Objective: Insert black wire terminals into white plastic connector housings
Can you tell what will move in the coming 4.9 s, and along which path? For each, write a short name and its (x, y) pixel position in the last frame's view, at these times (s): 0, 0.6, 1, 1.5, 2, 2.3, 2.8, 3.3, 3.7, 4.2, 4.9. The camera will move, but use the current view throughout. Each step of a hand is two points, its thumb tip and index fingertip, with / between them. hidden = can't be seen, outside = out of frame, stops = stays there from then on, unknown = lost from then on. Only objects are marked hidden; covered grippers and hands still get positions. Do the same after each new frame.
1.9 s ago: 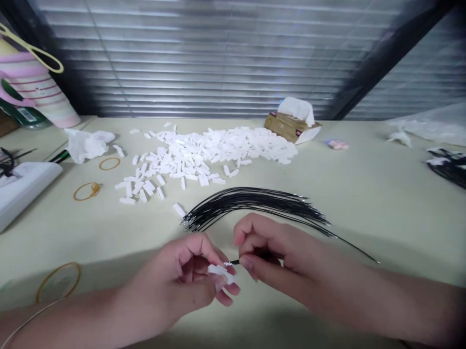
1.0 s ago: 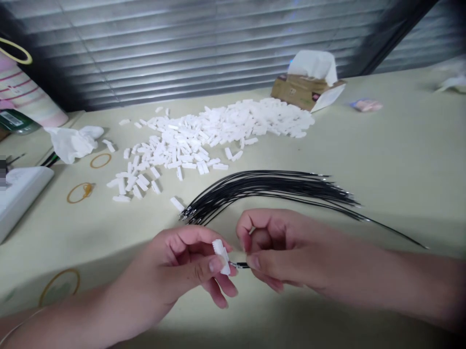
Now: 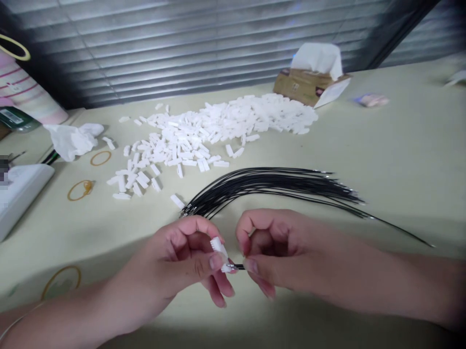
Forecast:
left hand: (234, 255)/(226, 253) (233, 254)/(225, 251) (232, 260)/(224, 255) (236, 261)/(223, 258) (237, 262)/(222, 260) (237, 263)/(221, 261) (236, 259)/(223, 258) (235, 263)/(225, 259) (236, 262)/(225, 259) (240, 261)/(226, 255) (246, 265)/(226, 257)
right hand: (246, 268)/(249, 263) (251, 271)/(248, 261) (253, 271)/(246, 263) (255, 274)/(247, 266) (257, 275)/(246, 265) (256, 275)/(246, 265) (253, 277)/(246, 268) (253, 279)/(244, 267) (256, 284)/(245, 271) (247, 280)/(247, 278) (246, 279)/(245, 278)

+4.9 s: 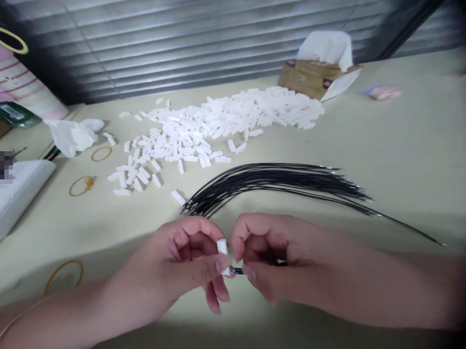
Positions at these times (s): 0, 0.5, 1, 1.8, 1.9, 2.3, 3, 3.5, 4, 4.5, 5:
white plastic connector housing: (224, 256) (224, 253) (226, 264) (234, 285) (234, 285) (230, 302) (222, 269) (222, 266) (223, 267) (226, 269) (213, 238)
bunch of three black wires: (239, 270) (234, 265) (235, 273) (240, 289) (240, 289) (279, 284) (255, 281) (289, 259) (276, 263) (269, 266) (238, 240)
left hand: (247, 262)/(227, 253) (233, 262)/(232, 246) (244, 278)/(235, 270) (252, 304)/(252, 291) (251, 301)/(252, 289) (248, 321)/(253, 304) (234, 281)/(234, 274) (232, 278)/(234, 271) (237, 281)/(236, 272) (245, 279)/(245, 286) (227, 245)/(228, 244)
right hand: (248, 276)/(246, 274) (238, 262)/(244, 264) (243, 265)/(262, 288) (239, 281)/(240, 320) (238, 282)/(240, 322) (246, 303)/(247, 332) (278, 264)/(272, 289) (265, 257)/(262, 279) (249, 264)/(255, 289) (245, 264)/(248, 296) (256, 235)/(262, 262)

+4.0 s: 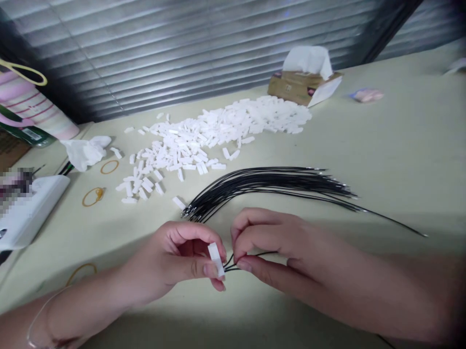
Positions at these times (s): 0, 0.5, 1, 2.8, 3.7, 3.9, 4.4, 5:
white plastic connector housing: (216, 260) (218, 261) (209, 236) (218, 290) (216, 291) stops
bunch of three black wires: (262, 255) (255, 257) (230, 238) (271, 289) (249, 284) stops
left hand: (228, 271)/(227, 263) (235, 269)/(235, 274) (221, 242)/(221, 241) (234, 293)/(229, 295) (236, 305)/(231, 297) (244, 325)/(231, 298) (240, 305)/(232, 296) (232, 299)/(233, 298)
right hand: (240, 258)/(246, 280) (237, 258)/(239, 285) (246, 232)/(252, 256) (250, 232)/(250, 232) (207, 214)/(205, 222) (206, 213)/(204, 221) (206, 213)/(204, 218) (209, 212)/(213, 225)

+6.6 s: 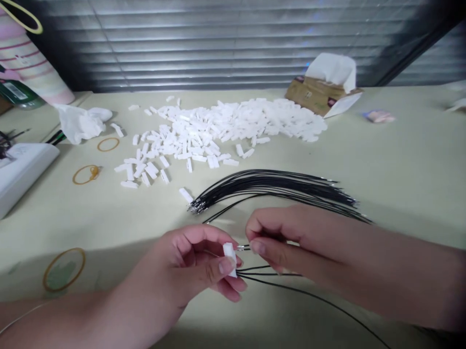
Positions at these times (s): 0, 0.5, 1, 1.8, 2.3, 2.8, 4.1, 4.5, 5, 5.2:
white plastic connector housing: (230, 260) (235, 264) (234, 263) (234, 263) (234, 263) (233, 263) (235, 267) (235, 266) (234, 270) (235, 271)
bunch of three black wires: (284, 277) (280, 279) (281, 277) (270, 276) (263, 275) (266, 277) (274, 281) (270, 279) (257, 283) (262, 284)
pair of black wires: (280, 242) (284, 248) (277, 244) (271, 244) (271, 246) (289, 254) (272, 244) (271, 248) (259, 254) (278, 255)
left hand: (246, 257)/(236, 253) (249, 264)/(244, 261) (250, 260)/(243, 261) (253, 261)/(245, 261) (254, 260)/(243, 262) (256, 262)/(240, 257) (252, 266)/(247, 262) (249, 264)/(247, 261) (246, 269)/(246, 270) (246, 273)/(245, 269)
right hand: (252, 236)/(274, 266) (245, 241)/(267, 271) (255, 241)/(267, 264) (258, 249)/(263, 267) (252, 245)/(261, 259) (253, 245)/(266, 277) (249, 241)/(260, 262) (252, 247)/(257, 270) (254, 257)/(258, 291) (246, 253)/(260, 288)

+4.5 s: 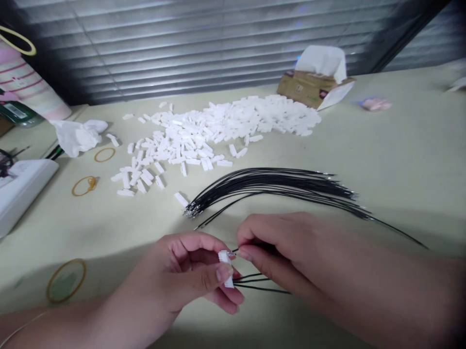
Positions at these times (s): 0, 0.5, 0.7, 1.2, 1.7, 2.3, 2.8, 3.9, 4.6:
white plastic connector housing: (226, 269) (227, 272) (228, 274) (226, 268) (225, 269) (224, 271) (224, 261) (220, 254) (226, 259)
bunch of three black wires: (261, 280) (249, 284) (253, 286) (252, 279) (250, 281) (243, 281) (246, 272) (250, 267) (257, 273)
pair of black wires: (266, 247) (253, 255) (271, 255) (255, 249) (237, 253) (235, 253) (274, 250) (272, 244) (269, 239)
left hand: (240, 266)/(239, 263) (237, 271)/(239, 272) (237, 275)/(237, 271) (238, 267)/(237, 263) (238, 267)/(234, 265) (240, 269)/(236, 274) (230, 247)/(234, 259) (226, 243)/(228, 257) (234, 247)/(235, 254)
right hand: (247, 247)/(252, 271) (248, 258)/(252, 292) (239, 254)/(254, 290) (245, 253)/(251, 276) (255, 257)/(255, 276) (238, 252)/(245, 277) (240, 246)/(251, 273) (250, 246)/(255, 271) (250, 240)/(250, 259)

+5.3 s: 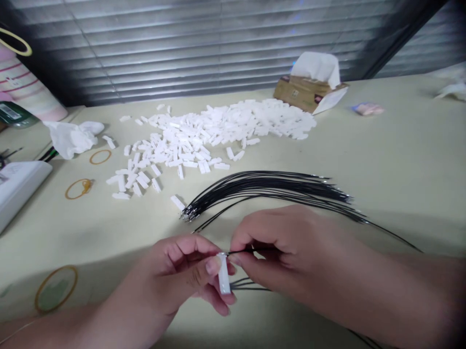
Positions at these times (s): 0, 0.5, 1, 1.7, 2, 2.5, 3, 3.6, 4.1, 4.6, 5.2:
white plastic connector housing: (224, 273) (226, 278) (218, 266) (217, 268) (218, 267) (218, 269) (222, 276) (225, 284) (236, 304) (214, 253) (217, 258)
bunch of three black wires: (249, 284) (255, 284) (257, 272) (238, 279) (243, 277) (242, 280) (251, 283) (309, 292) (307, 311) (256, 263) (247, 267)
pair of black wires: (258, 250) (255, 250) (248, 241) (235, 259) (233, 251) (230, 252) (270, 252) (282, 263) (287, 283) (247, 236) (231, 241)
single black wire: hidden hidden hidden hidden hidden hidden hidden (256, 198) (219, 218) (252, 247) (237, 246)
left hand: (235, 262)/(233, 277) (230, 258)/(230, 282) (233, 261)/(225, 260) (237, 267)/(221, 267) (235, 261)/(223, 265) (236, 262)/(224, 269) (237, 277)/(226, 280) (238, 289)/(231, 281) (238, 306)/(248, 308) (225, 244)/(223, 251) (229, 252)/(223, 256)
right hand: (245, 254)/(252, 276) (232, 245)/(242, 279) (242, 237)/(249, 263) (258, 265)/(252, 290) (250, 251)/(257, 284) (237, 249)/(248, 270) (228, 251)/(240, 267) (225, 208)/(224, 219) (218, 218)/(222, 228) (270, 252)/(254, 255) (246, 261)/(240, 262)

